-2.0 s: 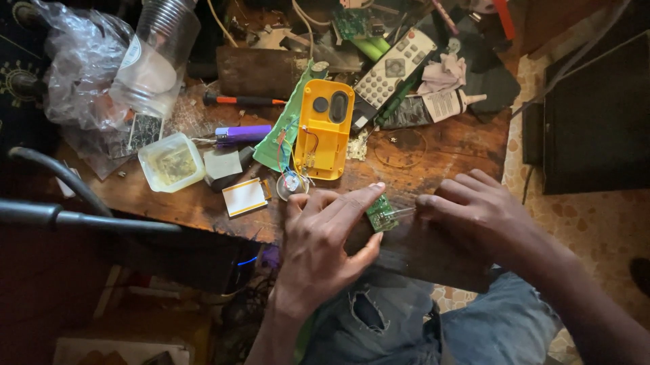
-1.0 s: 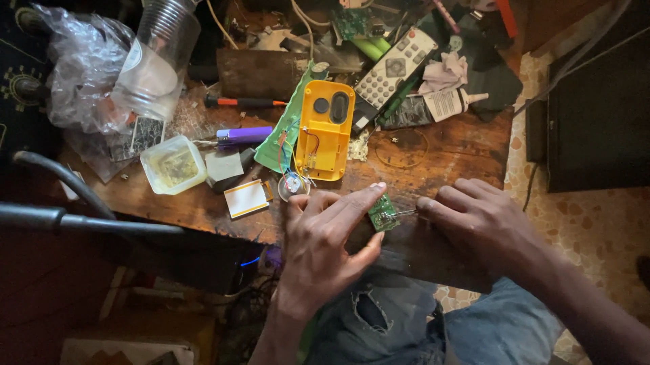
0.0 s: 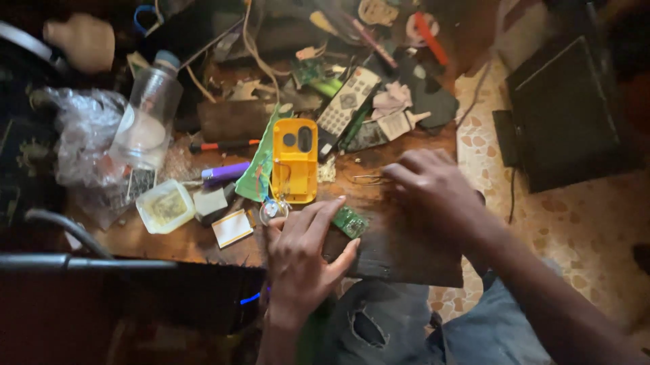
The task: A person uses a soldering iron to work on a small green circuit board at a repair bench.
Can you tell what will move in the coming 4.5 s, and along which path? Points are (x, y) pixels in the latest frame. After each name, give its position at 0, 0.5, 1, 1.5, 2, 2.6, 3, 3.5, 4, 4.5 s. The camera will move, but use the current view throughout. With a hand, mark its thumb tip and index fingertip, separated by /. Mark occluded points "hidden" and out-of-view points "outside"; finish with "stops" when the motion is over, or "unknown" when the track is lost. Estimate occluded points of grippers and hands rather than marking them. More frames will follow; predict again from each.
small green circuit board: (350, 222) (342, 229) (337, 226) (329, 221) stops
white-handled soldering iron: hidden outside outside (450, 214) (428, 196) (425, 198) (426, 203) (429, 213) stops
left hand: (356, 242)/(346, 199) (360, 237)/(341, 216) (346, 238)/(339, 214) (341, 231)/(328, 207) (343, 233)/(324, 211) stops
right hand: (389, 194)/(386, 176) (430, 46)/(477, 2) (505, 14)/(504, 7) (473, 217)/(461, 206) (442, 183)/(431, 191) (439, 189)/(429, 192) (438, 196)/(428, 196) (439, 215)/(433, 207) (441, 212)/(432, 203) (439, 211)/(429, 202)

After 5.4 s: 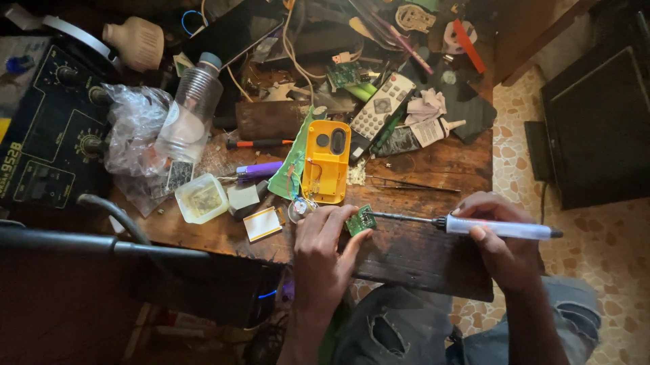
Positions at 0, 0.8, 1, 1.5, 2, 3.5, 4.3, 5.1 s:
small green circuit board: (361, 220) (360, 221) (360, 221) (361, 220) (361, 218) (359, 216) (352, 230) (357, 230)
white-handled soldering iron: (461, 225) (462, 224) (462, 225) (462, 224) (461, 226) (478, 217) (389, 212) (390, 213)
left hand: (371, 233)/(356, 211) (370, 232)/(357, 208) (370, 231)/(357, 208) (372, 232)/(356, 211) (372, 231)/(354, 209) (366, 225)/(353, 212) (336, 225)/(337, 251) (342, 227)/(331, 258)
right hand: (472, 229)/(460, 218) (479, 223)/(465, 218) (480, 225)/(464, 218) (477, 224)/(463, 217) (475, 229)/(462, 219) (515, 229)/(492, 205) (361, 251)/(373, 244) (365, 247)/(375, 246)

